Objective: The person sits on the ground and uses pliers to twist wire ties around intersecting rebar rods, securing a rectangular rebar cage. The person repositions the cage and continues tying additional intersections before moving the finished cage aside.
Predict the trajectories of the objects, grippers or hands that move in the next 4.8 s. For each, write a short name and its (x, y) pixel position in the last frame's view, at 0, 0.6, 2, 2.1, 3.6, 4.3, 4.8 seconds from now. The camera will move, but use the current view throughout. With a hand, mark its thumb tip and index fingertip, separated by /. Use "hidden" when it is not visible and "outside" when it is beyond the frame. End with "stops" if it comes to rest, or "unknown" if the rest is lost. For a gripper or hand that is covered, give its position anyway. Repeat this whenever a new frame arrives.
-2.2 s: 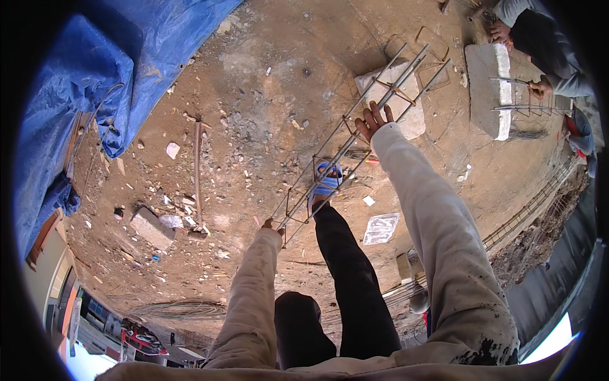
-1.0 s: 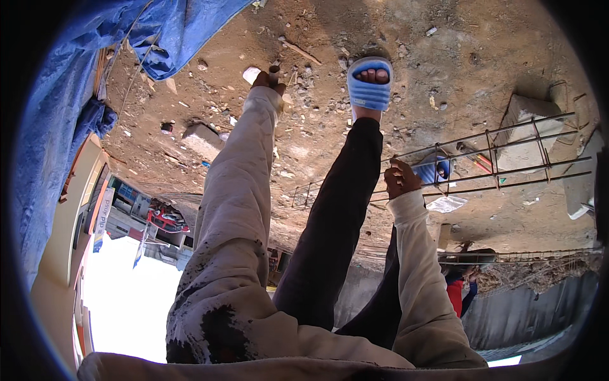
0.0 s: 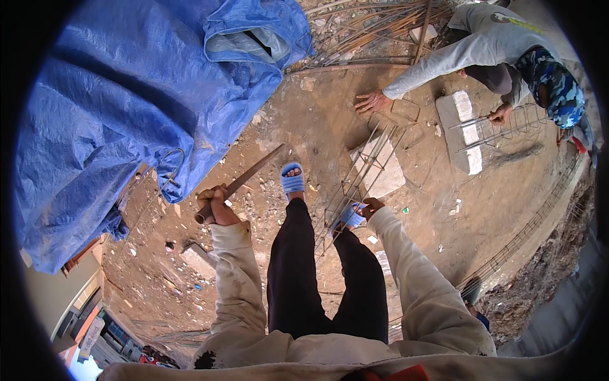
rectangular rebar cage: (354, 186) (350, 196) (350, 196) (350, 196) (307, 196) (307, 189) (307, 189)
rusty rebar bender with hooked head and pipe handle: (240, 181) (253, 99) (308, 104) (309, 105) (285, 69) (263, 125) (256, 131)
long rusty steel bending bar: (352, 67) (352, 67) (362, 103) (368, 109) (326, 109) (370, 183) (383, 223)
left hand: (209, 190)/(215, 192) (188, 123)/(202, 134) (285, 119)/(285, 129) (285, 118)/(286, 128) (257, 60)/(250, 73) (274, 110)/(273, 114) (240, 127)/(246, 130)
right hand: (361, 208)/(362, 202) (341, 103)/(343, 95) (362, 155)/(364, 146) (368, 161)/(370, 152) (325, 140)/(330, 140) (361, 206)/(365, 210) (375, 226)/(378, 228)

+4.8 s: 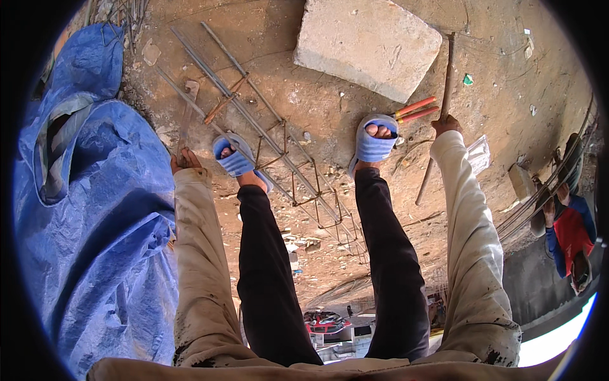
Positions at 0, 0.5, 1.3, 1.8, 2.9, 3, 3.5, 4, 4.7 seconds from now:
rectangular rebar cage: (293, 170) (293, 170) (273, 195) (300, 177) (296, 165) stops
rusty rebar bender with hooked head and pipe handle: (182, 145) (186, 144) (186, 144) (186, 144) (180, 191) (160, 213) (119, 263) (92, 268) hidden
long rusty steel bending bar: (443, 119) (447, 102) (447, 102) (447, 102) (419, 225) (414, 251) (382, 350) outside hidden
pale concrete block: (367, 46) (367, 46) (282, 80) (266, 105) stops
left hand: (171, 156)/(179, 149) (191, 136)/(203, 141) (253, 193)/(204, 199) (275, 153)/(231, 155) (168, 204)/(174, 199) (153, 214)/(162, 211) (103, 240)/(119, 226) (74, 248)/(95, 237) unknown
right hand: (433, 122)/(440, 122) (418, 42)/(442, 27) (302, 18)/(352, 4) (391, 113)/(398, 111) (418, 200)/(420, 199) (421, 209)/(421, 209) (390, 249)/(404, 257) (456, 269)/(463, 273) unknown

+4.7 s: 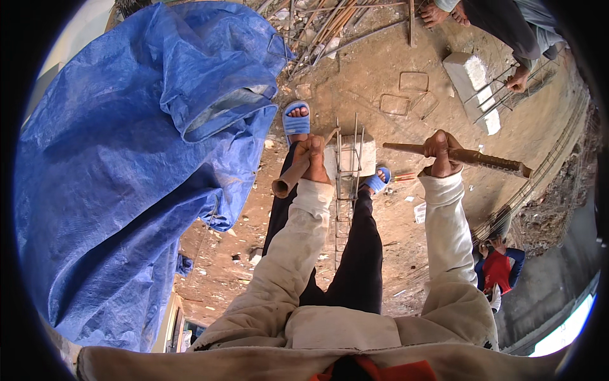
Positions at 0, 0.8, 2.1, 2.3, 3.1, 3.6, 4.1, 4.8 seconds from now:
rusty rebar bender with hooked head and pipe handle: (306, 160) (304, 127) (286, 75) (286, 74) (284, 78) (283, 77) (332, 134) (359, 177)
long rusty steel bending bar: (452, 154) (360, 50) (341, 68) (341, 69) (342, 51) (350, 52) (342, 61) (362, 124)
left hand: (313, 144)/(319, 142) (318, 158)/(315, 150) (309, 146)/(301, 161) (308, 144)/(302, 159) (320, 140)/(316, 152) (320, 134)/(315, 153) (359, 192)/(349, 200) (357, 172)/(347, 186)
right hand: (441, 133)/(433, 150) (343, 19)/(351, 42) (327, 19)/(332, 22) (327, 19)/(330, 21) outside outside outside (399, 33)/(386, 53)

